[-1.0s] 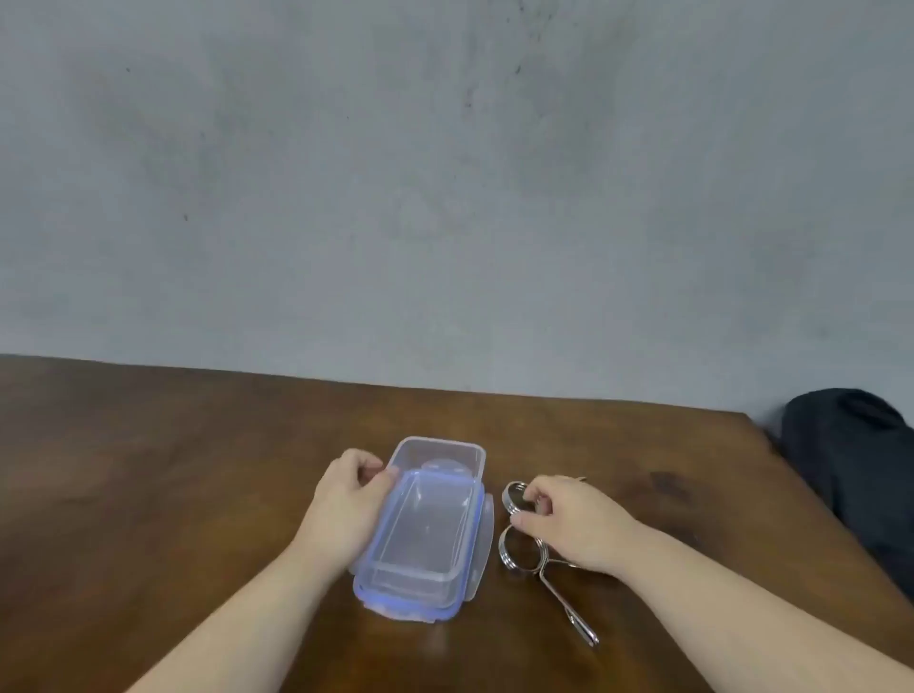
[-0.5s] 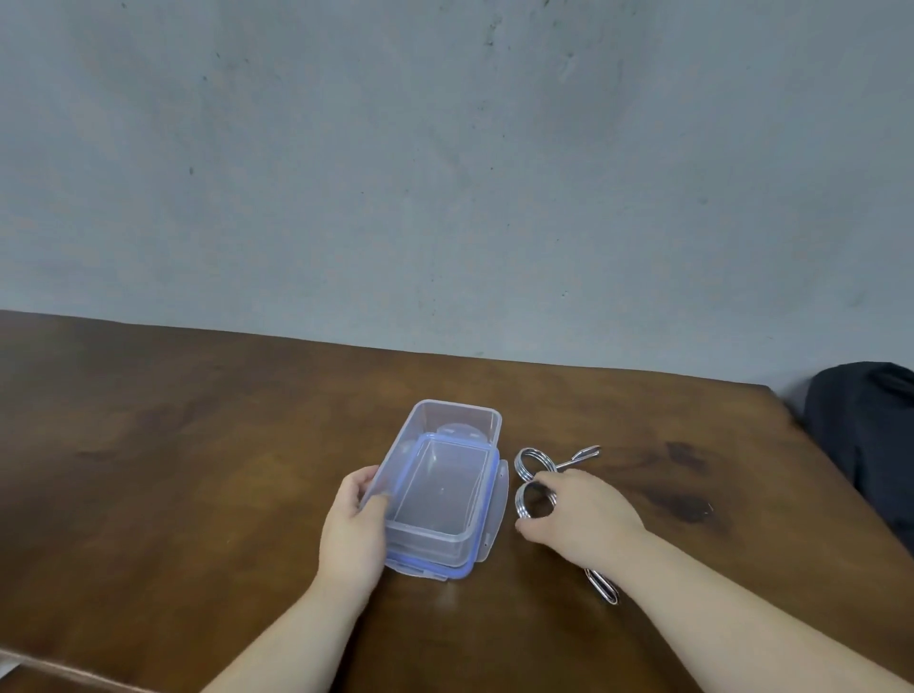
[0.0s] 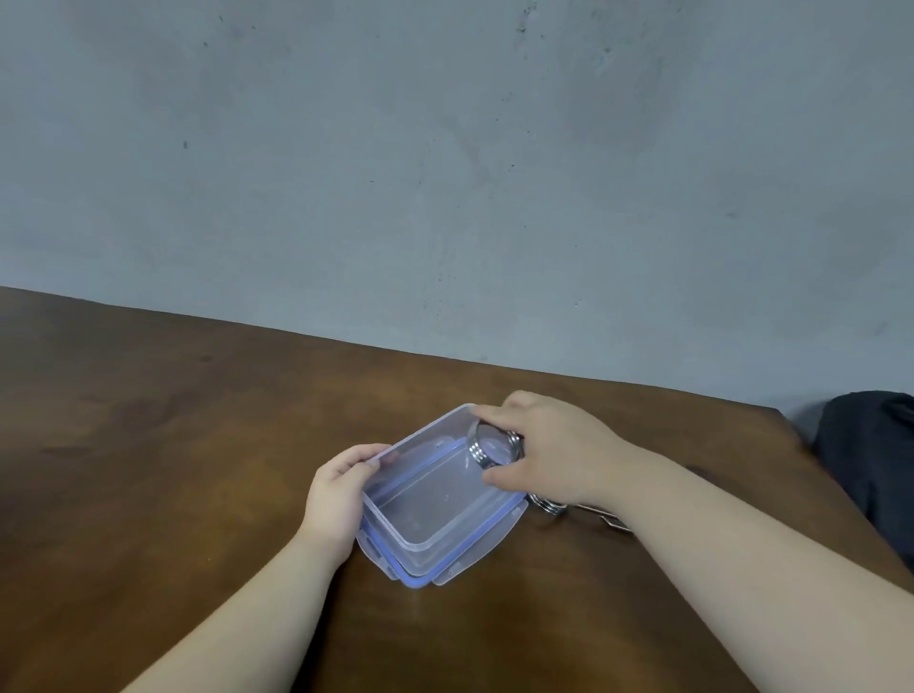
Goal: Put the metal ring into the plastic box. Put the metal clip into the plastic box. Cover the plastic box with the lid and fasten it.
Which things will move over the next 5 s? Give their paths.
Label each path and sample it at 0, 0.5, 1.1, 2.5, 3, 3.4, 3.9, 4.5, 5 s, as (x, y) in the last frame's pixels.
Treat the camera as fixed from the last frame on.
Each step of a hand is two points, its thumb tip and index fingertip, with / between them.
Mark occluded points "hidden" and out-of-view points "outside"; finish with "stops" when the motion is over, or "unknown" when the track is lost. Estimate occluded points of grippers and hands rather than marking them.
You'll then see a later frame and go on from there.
clear plastic box: (443, 489) (449, 467) (454, 468) (497, 482) (493, 476) (536, 446) (538, 488) (548, 507) (548, 507)
clear lid with blue rim: (443, 512) (445, 493) (445, 489) (489, 501) (490, 498) (498, 515) (502, 593) (539, 497) (550, 482)
metal spring clip: (511, 451) (408, 462) (408, 444) (408, 444) (408, 444) (482, 436) (497, 486) (505, 496) (505, 496)
metal spring clip: (568, 506) (568, 506) (568, 506) (497, 476) (490, 470) (532, 443) (533, 485) (538, 494) (538, 494)
left hand: (380, 459)/(397, 455) (381, 424)/(407, 435) (375, 421)/(394, 422) (440, 452)/(450, 415) (434, 419)/(442, 410) (467, 566)/(480, 507) (427, 522)/(431, 534) (494, 394)/(496, 419) (473, 441)/(470, 446)
right hand: (482, 466)/(465, 399) (419, 506)/(413, 488) (569, 454)/(523, 429) (489, 498)/(489, 462) (482, 539)/(511, 530) (526, 484)/(549, 499) (540, 524)/(576, 535) (613, 441)/(612, 462) (600, 439)/(610, 467)

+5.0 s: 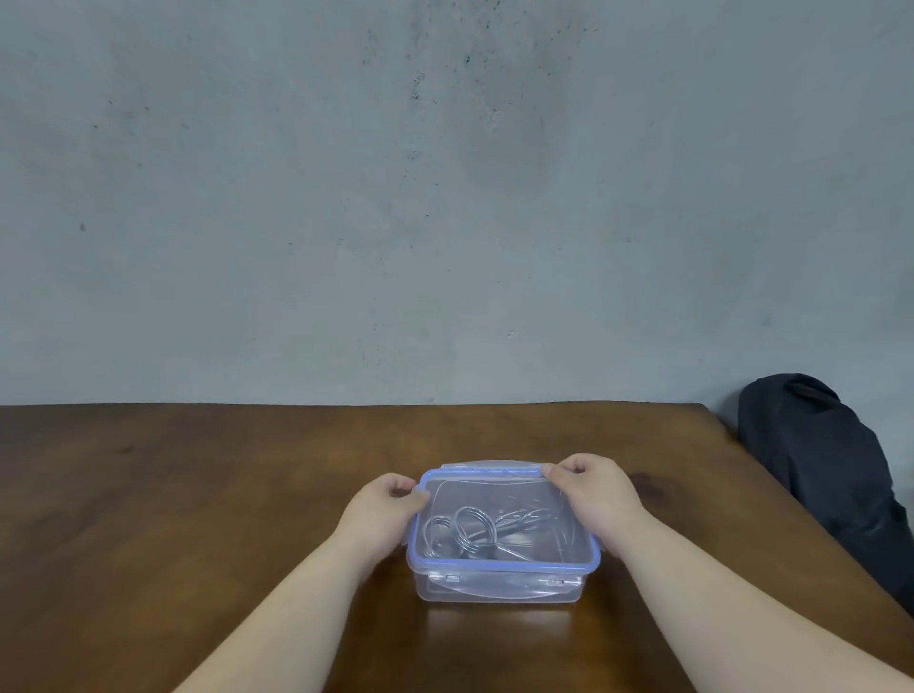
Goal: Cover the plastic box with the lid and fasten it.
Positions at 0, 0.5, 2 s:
left hand: (423, 491)/(421, 497) (413, 501)/(422, 495) (484, 591)/(483, 469)
right hand: (545, 465)/(559, 491) (538, 466)/(549, 489) (534, 593)/(505, 469)

